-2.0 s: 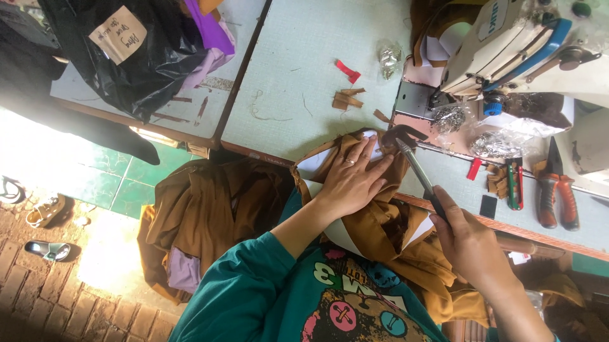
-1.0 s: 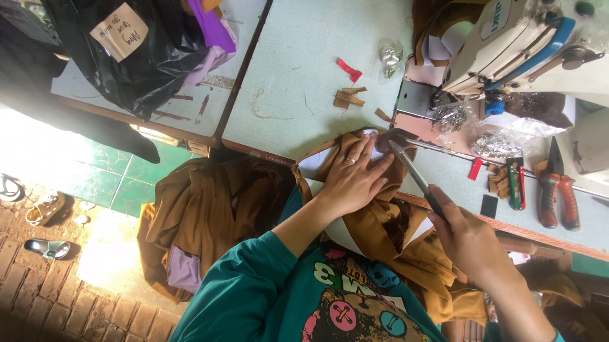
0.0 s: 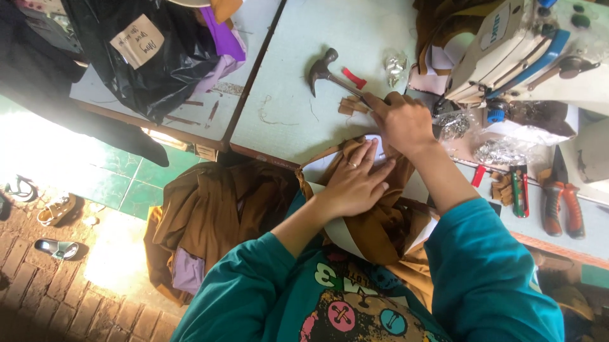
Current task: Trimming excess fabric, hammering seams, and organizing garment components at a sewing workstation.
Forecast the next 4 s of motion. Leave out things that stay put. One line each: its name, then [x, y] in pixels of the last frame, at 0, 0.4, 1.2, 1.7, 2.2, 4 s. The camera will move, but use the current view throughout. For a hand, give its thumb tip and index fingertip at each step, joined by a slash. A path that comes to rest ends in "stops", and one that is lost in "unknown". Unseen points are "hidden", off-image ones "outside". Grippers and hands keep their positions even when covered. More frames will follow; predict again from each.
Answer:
claw hammer: [357, 92] [371, 101] stops
brown garment with white waistband lining: [371, 217] [374, 218] [357, 249] [386, 260] [368, 245] [384, 240]
left hand: [384, 187]/[394, 161] [361, 158]/[367, 129] [384, 229]/[404, 229] [425, 222]/[440, 227] [368, 165]/[339, 171] [418, 180]/[406, 177]
right hand: [376, 115]/[368, 98] [399, 218]/[397, 208] [344, 310]/[365, 320] [523, 229]/[501, 209] [415, 194]/[415, 184] [470, 166]/[467, 158]

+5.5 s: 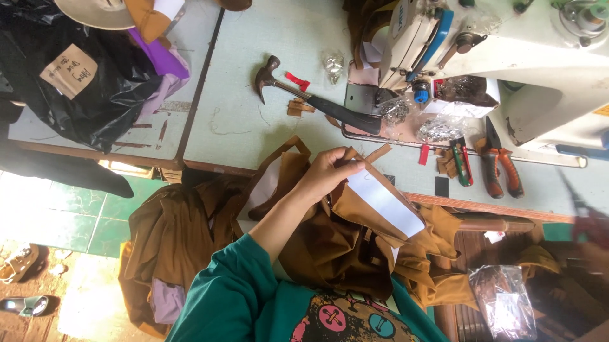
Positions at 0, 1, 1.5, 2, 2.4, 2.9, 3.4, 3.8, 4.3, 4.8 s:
brown garment with white waistband lining: [344, 233] [331, 228] [332, 228] [330, 228] [330, 228] [330, 228] [335, 227] [337, 226] [339, 228] [347, 216]
red-handled scissors: [583, 217] [394, 189] [389, 190] [390, 192] [386, 190] [384, 182] [547, 180] [536, 170] stops
left hand: [368, 166]/[359, 169] [364, 159]/[351, 168] [369, 164]/[357, 173] [367, 165]/[349, 176] [368, 163]/[351, 176] [369, 162]/[355, 175] [352, 154]/[356, 158] [348, 150]/[348, 160] [340, 134]/[351, 150] [356, 158]/[356, 158]
right hand: [552, 242]/[552, 233] [385, 201]/[400, 195] [379, 206]/[395, 195] [379, 206]/[394, 202] [376, 203]/[394, 195] [378, 196]/[393, 191] [531, 196]/[554, 191] [550, 177]/[560, 166] [382, 182]/[375, 168] [388, 169]/[390, 165]

